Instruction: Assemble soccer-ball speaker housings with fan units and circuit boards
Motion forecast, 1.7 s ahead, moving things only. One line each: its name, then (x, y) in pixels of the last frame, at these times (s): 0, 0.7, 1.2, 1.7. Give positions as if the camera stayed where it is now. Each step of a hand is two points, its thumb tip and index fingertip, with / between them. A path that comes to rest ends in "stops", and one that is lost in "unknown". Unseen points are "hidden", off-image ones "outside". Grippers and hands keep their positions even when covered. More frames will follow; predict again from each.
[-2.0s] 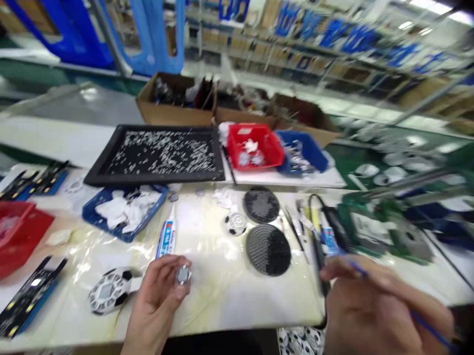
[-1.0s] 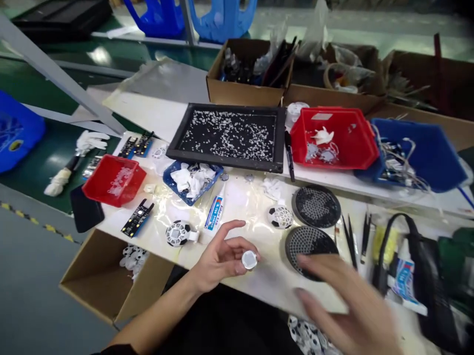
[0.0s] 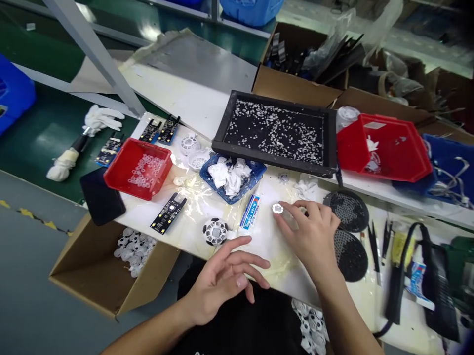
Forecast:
left hand: (245, 280)/(248, 241) (230, 255)/(248, 228) (260, 312)/(251, 301) (239, 290)/(232, 292)
right hand: (280, 213)/(281, 205) (278, 240)/(263, 249) (297, 208)/(291, 204) (320, 190)/(321, 194)

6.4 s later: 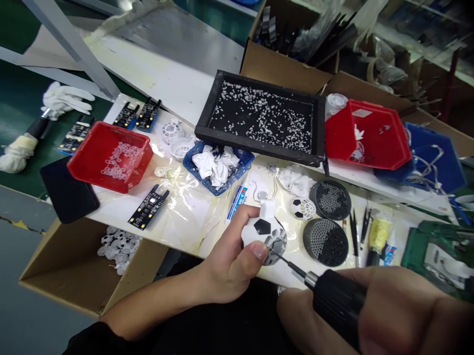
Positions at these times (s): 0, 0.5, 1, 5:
soccer-ball housing shell: (264, 239) (258, 228) (187, 204) (192, 183)
left hand: (264, 243)/(267, 225) (261, 233)/(261, 214) (177, 203)/(187, 189) (188, 182)/(199, 170)

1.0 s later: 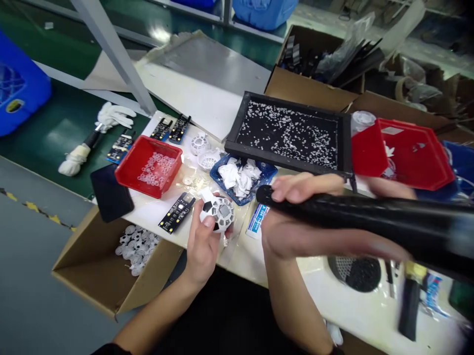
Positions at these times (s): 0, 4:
soccer-ball housing shell: (218, 213) (223, 195)
left hand: (210, 212)/(217, 199) (221, 193)/(228, 182)

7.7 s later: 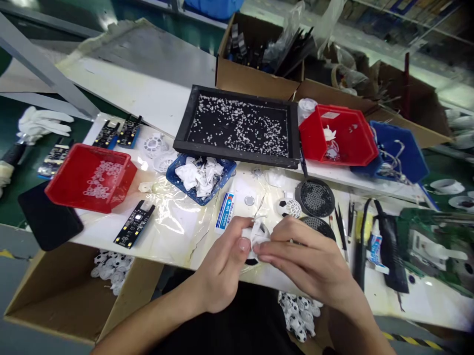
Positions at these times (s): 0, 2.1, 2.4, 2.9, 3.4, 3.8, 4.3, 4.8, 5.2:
soccer-ball housing shell: (253, 244) hidden (248, 228) (243, 226) (236, 225) (231, 236) (228, 246) (233, 236) (251, 242)
white wiping tissue: (261, 235) (286, 248) (261, 251) (253, 245) (239, 245) (320, 242) (287, 178) (280, 177) (280, 177)
right hand: (265, 256)/(254, 249) (287, 264)/(290, 263) (258, 258)/(260, 254) (256, 253)/(253, 246) (247, 257)/(241, 249) (351, 231)/(365, 225) (283, 189)/(279, 178) (275, 208)/(275, 191) (245, 251)/(250, 221)

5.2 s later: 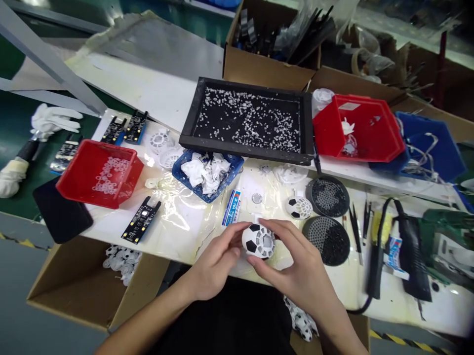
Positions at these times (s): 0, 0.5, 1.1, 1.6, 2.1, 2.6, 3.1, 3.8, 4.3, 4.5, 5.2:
soccer-ball housing shell: (258, 242) (267, 242) (277, 248) (246, 261) (237, 262) (241, 264) (284, 226) (278, 208) (278, 196) (279, 194) (281, 194)
small gray star-shaped wired part: hidden hidden hidden hidden hidden hidden (216, 249) (195, 231) (187, 225) (189, 227) (182, 223)
left hand: (242, 245)/(251, 222) (257, 247)/(271, 215) (250, 260)/(254, 241) (241, 253)/(251, 257) unknown
right hand: (252, 251)/(258, 220) (260, 248)/(268, 224) (266, 260)/(282, 229) (235, 277)/(244, 236) (228, 283)/(233, 239) (232, 284)/(238, 238) (270, 237)/(284, 209) (266, 217)/(280, 195) (269, 202)/(280, 186) (270, 202)/(281, 184) (278, 220)/(284, 201)

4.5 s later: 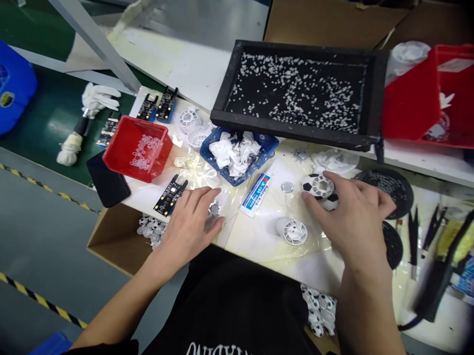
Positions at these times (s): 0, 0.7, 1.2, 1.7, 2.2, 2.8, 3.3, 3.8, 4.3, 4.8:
round white fan unit: (294, 232) (294, 232) (294, 232) (298, 244) (307, 252) hidden hidden hidden hidden hidden
black circuit board with blue battery: (170, 195) (170, 195) (170, 195) (170, 195) (170, 195) (170, 195) (164, 204) (264, 248) (264, 249) (271, 247)
left hand: (218, 215)/(219, 191) (211, 213)/(212, 181) (212, 212)/(211, 181) (294, 244)/(295, 225) (287, 254)/(282, 221) (261, 236)/(265, 234) (179, 213)/(171, 192) (259, 264)/(273, 238) (257, 263)/(279, 240) (265, 262)/(288, 237)
right hand: (305, 192)/(322, 174) (316, 213)/(325, 193) (290, 244)/(301, 214) (299, 254)/(309, 228) (309, 263)/(302, 237) (272, 241)/(268, 236) (271, 239)/(269, 238) (280, 244)/(277, 248) (285, 250)/(280, 252) (288, 245)/(284, 245)

